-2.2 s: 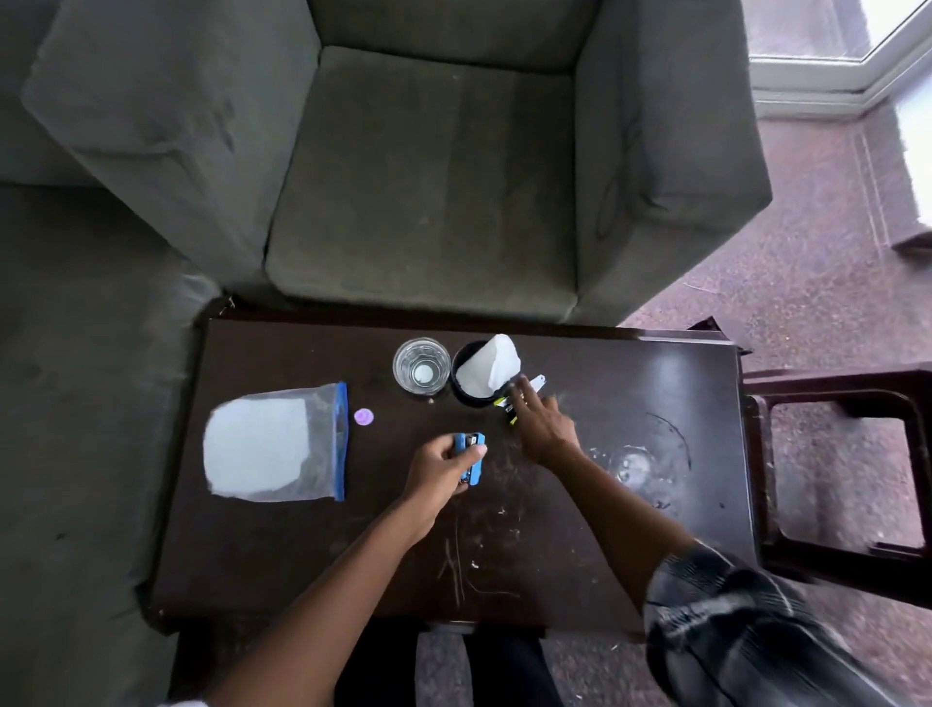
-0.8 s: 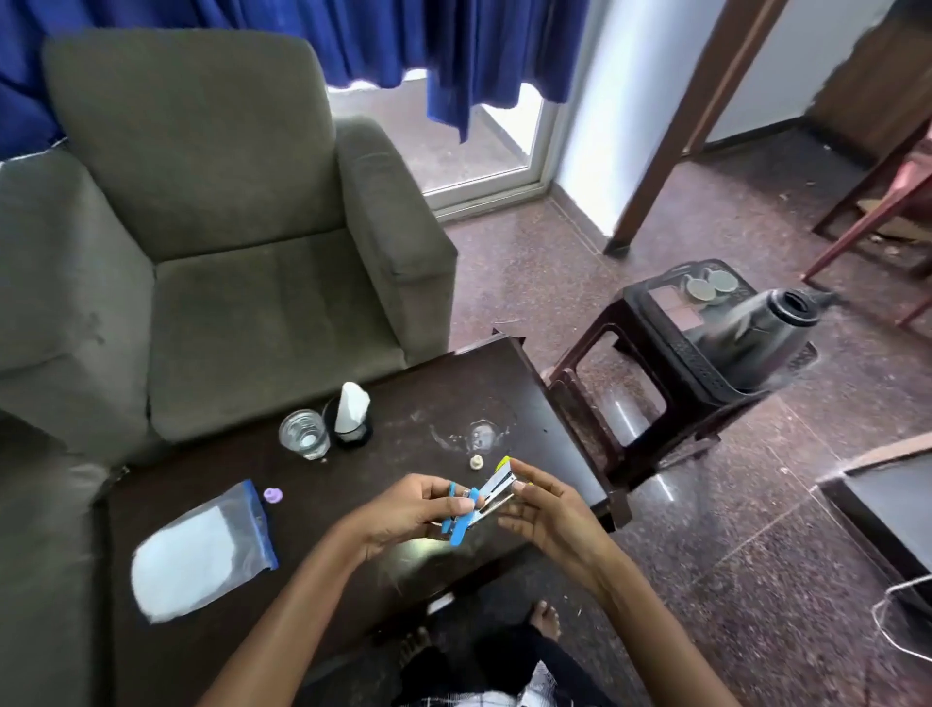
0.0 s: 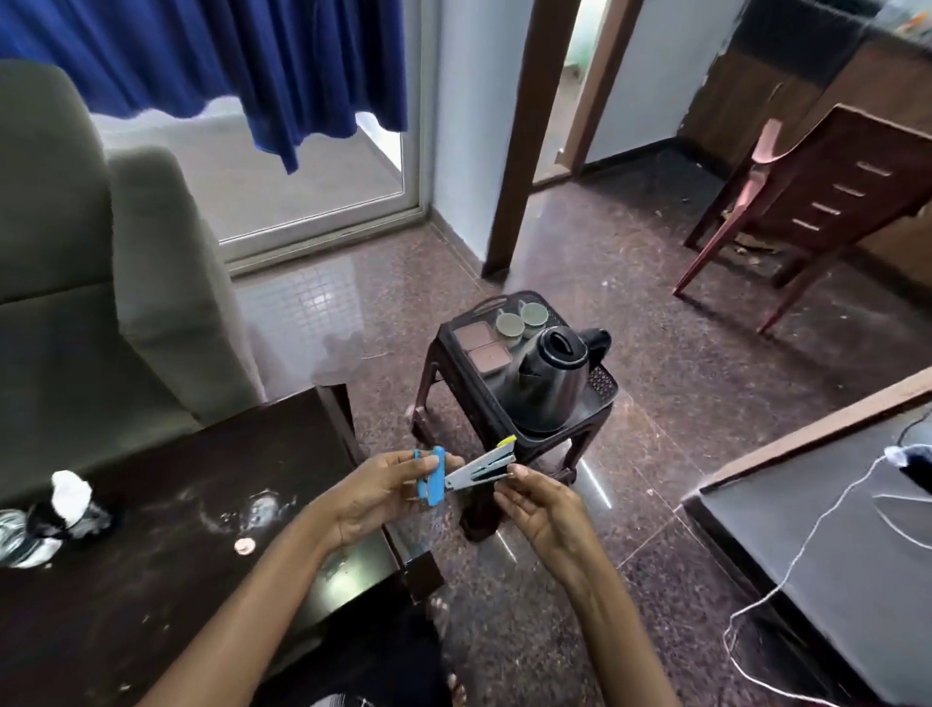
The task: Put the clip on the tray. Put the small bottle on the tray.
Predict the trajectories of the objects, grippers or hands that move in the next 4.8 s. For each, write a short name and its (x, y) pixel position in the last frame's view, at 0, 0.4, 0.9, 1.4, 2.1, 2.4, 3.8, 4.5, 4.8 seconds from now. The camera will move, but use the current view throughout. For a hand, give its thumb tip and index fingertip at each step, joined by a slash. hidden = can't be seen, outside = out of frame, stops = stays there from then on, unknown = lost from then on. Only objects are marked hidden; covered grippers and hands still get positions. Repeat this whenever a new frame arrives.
blue clip: (433, 477) (482, 363) (506, 303) (525, 273) (526, 281) (529, 285) (523, 342) (531, 330) (536, 323)
grey clip with yellow tip: (482, 465) (546, 340) (550, 284) (542, 340) (529, 363) (525, 363) (524, 353) (524, 353) hidden
left hand: (437, 463)/(458, 464) (479, 355)/(490, 357) (509, 314)/(499, 309) (524, 289)/(513, 285) (525, 297)/(508, 297) (527, 302)/(510, 298) (504, 311)/(503, 311) (485, 327)/(483, 327) (422, 416)/(418, 410)
right hand: (511, 473)/(504, 471) (574, 348)/(568, 345) (569, 286)/(570, 286) (557, 347)/(557, 340) (548, 354)/(549, 358) (547, 352)/(545, 356) (527, 345)/(527, 348) (510, 309)/(505, 311) (432, 395)/(439, 402)

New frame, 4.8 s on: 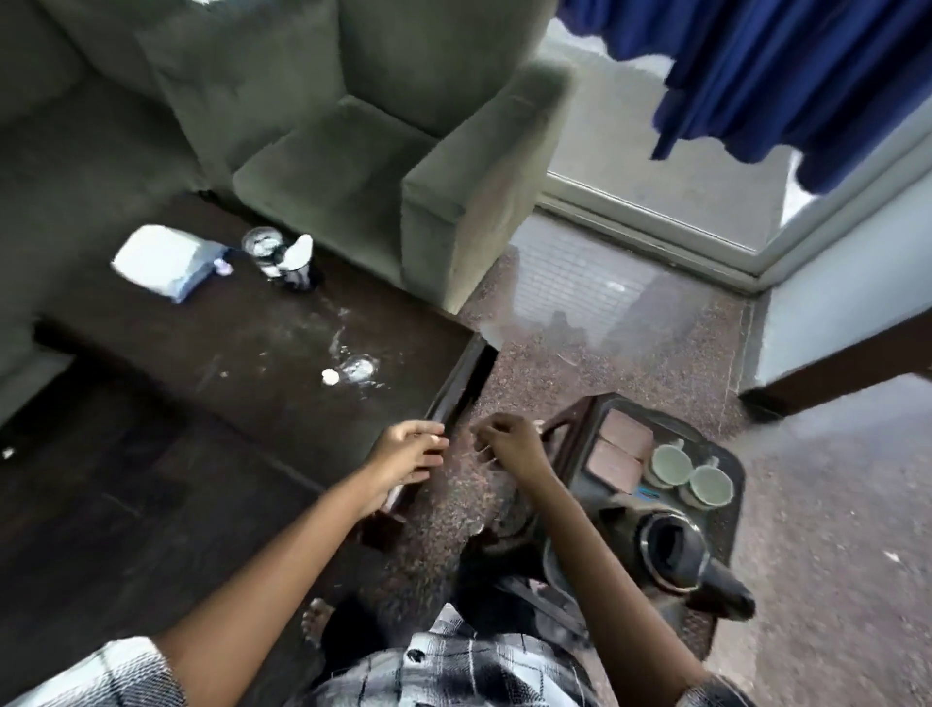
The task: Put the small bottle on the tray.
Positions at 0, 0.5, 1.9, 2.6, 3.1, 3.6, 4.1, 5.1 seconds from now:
small cream bottle: (331, 376) (331, 376) (152, 305) (59, 265) (99, 224) (177, 264) (305, 424) (634, 470)
small purple bottle: (223, 267) (223, 267) (223, 267) (215, 270) (128, 216) (158, 269) (292, 499) (722, 582)
left hand: (439, 438)/(447, 431) (129, 450)/(147, 436) (130, 281)/(133, 262) (31, 240)/(38, 227) (53, 195)/(60, 189) (116, 244)/(133, 226) (246, 431)/(249, 409) (640, 474)/(661, 466)
right hand: (478, 433)/(472, 444) (223, 459)/(200, 464) (118, 273)/(107, 262) (201, 266)/(211, 269) (115, 215)/(115, 208) (139, 267)/(147, 258) (281, 504)/(284, 506) (729, 588)/(740, 602)

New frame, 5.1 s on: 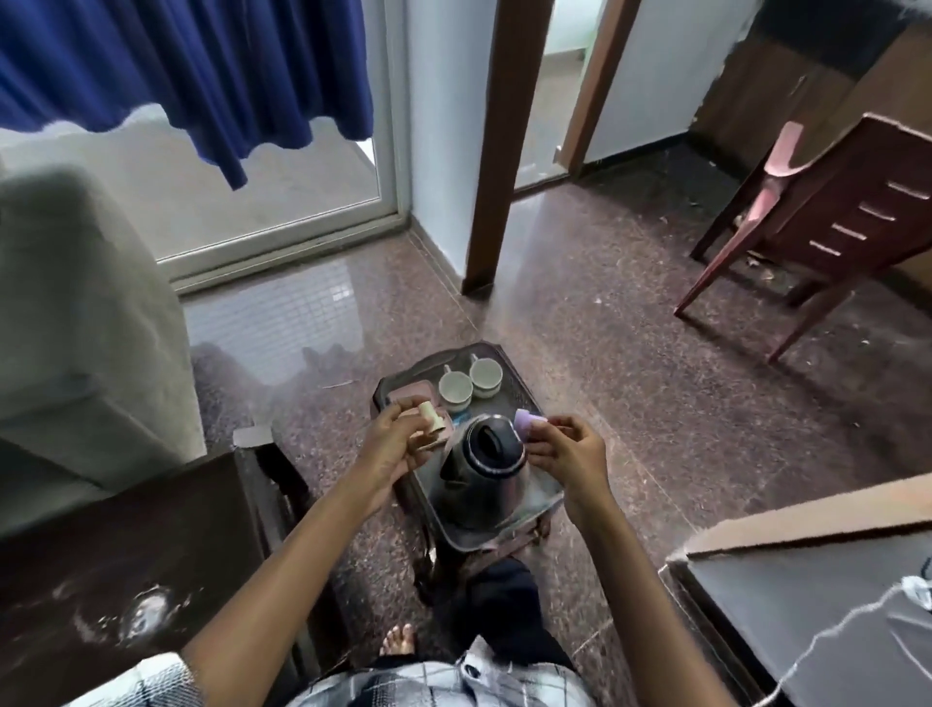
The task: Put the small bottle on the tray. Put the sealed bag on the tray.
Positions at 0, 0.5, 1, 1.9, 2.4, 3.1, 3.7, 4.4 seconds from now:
small cream bottle: (431, 417) (458, 354) (429, 364) (497, 380) (492, 398) (495, 398) (495, 398) hidden
small purple bottle: (527, 423) (503, 387) (478, 415) (482, 402) (482, 402) (482, 402) (482, 402) hidden
left hand: (430, 419)/(432, 401) (464, 357)/(460, 339) (435, 367)/(426, 350) (464, 386)/(461, 369) (449, 402)/(453, 386) (448, 406)/(453, 389) (324, 529)/(324, 510) outside
right hand: (532, 422)/(542, 423) (497, 394)/(510, 385) (472, 422)/(481, 415) (497, 379)/(504, 375) (496, 393)/(497, 396) (500, 395)/(496, 394) (375, 473)/(366, 481) outside

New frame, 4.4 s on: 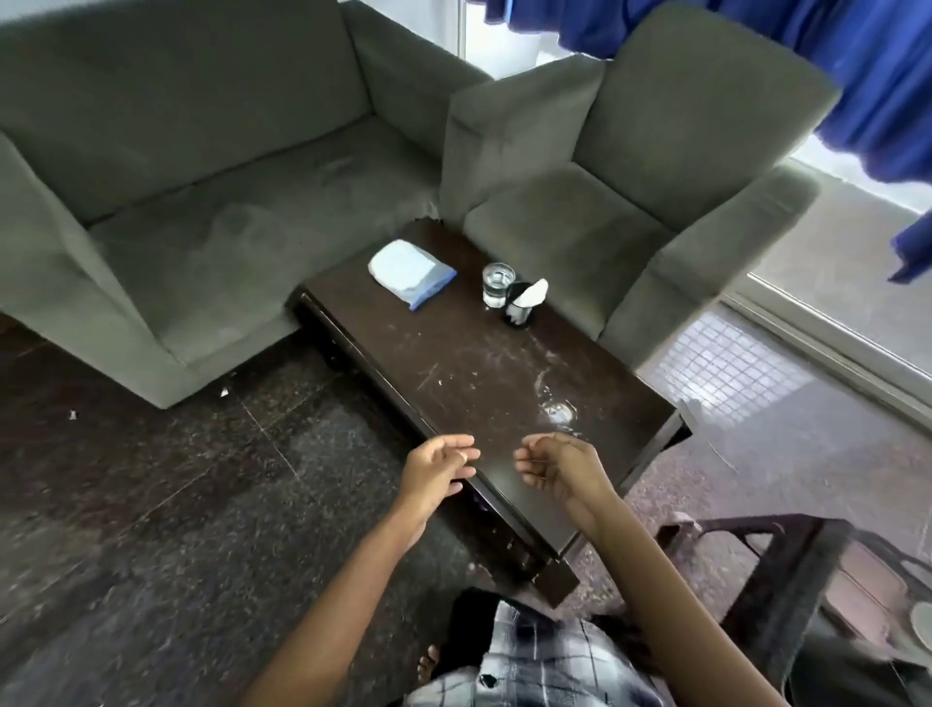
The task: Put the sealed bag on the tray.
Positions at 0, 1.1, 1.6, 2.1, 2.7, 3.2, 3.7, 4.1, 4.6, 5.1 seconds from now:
zip bag with white contents: (409, 273) (409, 273) (414, 285) (405, 245) (429, 213) (451, 225) (435, 213) (432, 221) (449, 192) (458, 200)
left hand: (461, 452)/(476, 442) (324, 228)/(334, 226) (302, 225)/(310, 219) (318, 174)/(326, 168) (381, 139)/(397, 134) (413, 124)/(401, 163) (404, 121)/(389, 130) (395, 117)/(407, 139) (403, 94)/(398, 112) (402, 102)/(412, 83)
right hand: (532, 447)/(521, 443) (396, 269)/(389, 261) (412, 281)/(423, 291) (407, 225)/(405, 215) (435, 157)/(439, 144) (486, 174)/(492, 171) (502, 115)/(498, 117) (445, 87)/(446, 88) (498, 130)/(509, 140) (466, 150)/(478, 141)

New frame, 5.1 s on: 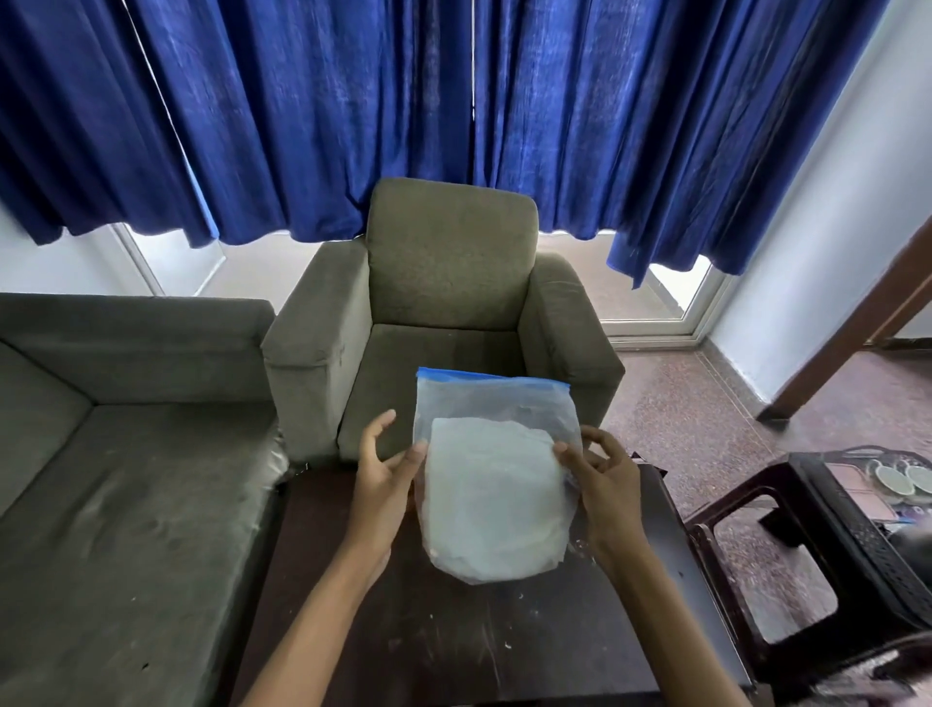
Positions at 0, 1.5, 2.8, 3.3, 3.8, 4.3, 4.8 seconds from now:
zip bag with white contents: (495, 477) (497, 487) (674, 570) outside outside outside outside
left hand: (428, 443)/(409, 412) (470, 510)/(451, 449) (610, 497)/(627, 521) outside outside outside outside
right hand: (552, 445)/(563, 430) (553, 444)/(566, 416) (695, 534)/(660, 535) outside outside outside outside

